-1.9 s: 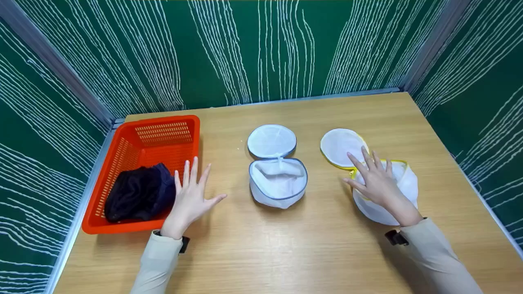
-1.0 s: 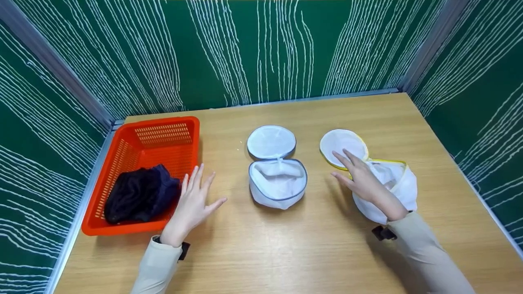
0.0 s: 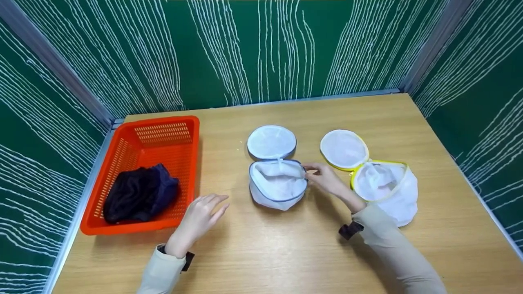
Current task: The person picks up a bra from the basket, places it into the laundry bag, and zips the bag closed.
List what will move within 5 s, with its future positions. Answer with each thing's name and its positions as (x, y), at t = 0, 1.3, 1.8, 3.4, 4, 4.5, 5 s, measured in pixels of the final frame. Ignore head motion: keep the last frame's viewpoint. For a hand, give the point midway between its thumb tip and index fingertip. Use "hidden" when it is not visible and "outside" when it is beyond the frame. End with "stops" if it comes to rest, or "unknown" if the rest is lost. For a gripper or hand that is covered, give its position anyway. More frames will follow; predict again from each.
black bra: (130, 195) (130, 195) (130, 195) hidden (145, 196) stops
left hand: (239, 200) (204, 184) (172, 162) unknown

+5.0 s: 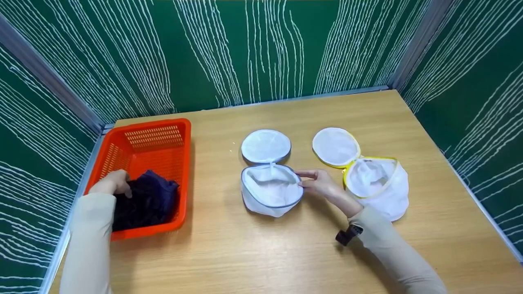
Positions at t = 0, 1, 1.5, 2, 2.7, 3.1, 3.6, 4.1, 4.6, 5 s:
black bra: (137, 203) (136, 191) (141, 174) (140, 159) (174, 148) (205, 147) (231, 150) (248, 158) (250, 169) (255, 178)
white mesh laundry bag with blue-grey trim: (272, 187) (272, 187) (272, 187) (272, 188) (273, 188) (272, 188) (272, 189) (273, 192) (274, 198) (275, 204)
left hand: (141, 189) (138, 172) (132, 161) (128, 153) (163, 140) (193, 140) (220, 143) (238, 154) (242, 159) (250, 163)

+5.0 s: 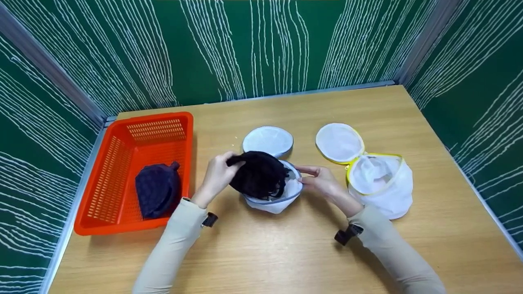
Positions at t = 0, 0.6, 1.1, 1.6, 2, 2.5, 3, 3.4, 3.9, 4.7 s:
black bra: (259, 175) (267, 179) (271, 183) (274, 186) (276, 185) (269, 183) stops
left hand: (253, 158) (265, 164) (270, 168) (280, 171) (287, 168) (279, 165) (280, 167) (286, 170) (284, 169) (251, 167)

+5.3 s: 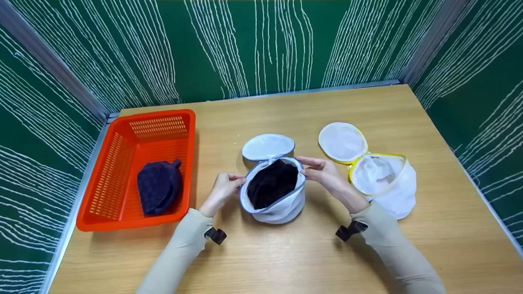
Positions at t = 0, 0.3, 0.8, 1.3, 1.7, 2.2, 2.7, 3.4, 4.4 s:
left hand: (256, 179) (256, 175) (254, 169) (253, 169) (255, 169) (253, 163) (254, 154) (254, 153) (256, 147)
right hand: (309, 164) (311, 164) (314, 163) (316, 164) (315, 162) (315, 156) (315, 146) (306, 146) (300, 142)

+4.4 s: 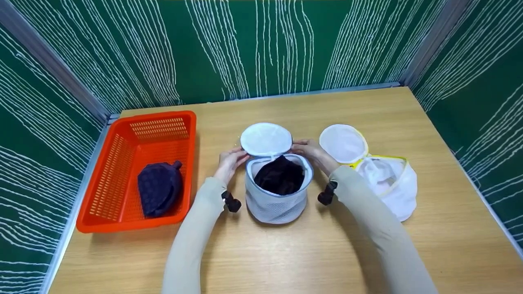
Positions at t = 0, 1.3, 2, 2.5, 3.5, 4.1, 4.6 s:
left hand: (257, 149) (253, 135) (254, 144) (255, 153) (260, 167) (257, 158) (268, 159)
right hand: (301, 144) (307, 127) (313, 135) (316, 145) (313, 154) (310, 155) (309, 161)

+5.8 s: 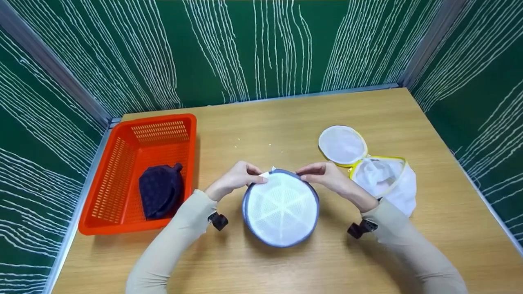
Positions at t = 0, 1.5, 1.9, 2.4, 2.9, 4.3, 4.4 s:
white mesh laundry bag with blue-grey trim: (281, 208) (278, 217) (279, 217) (276, 213) (272, 213) stops
left hand: (277, 178) (282, 183) (280, 183) (270, 182) (259, 186) (289, 171) (292, 172)
right hand: (309, 173) (291, 175) (293, 175) (302, 174) (310, 178) stops

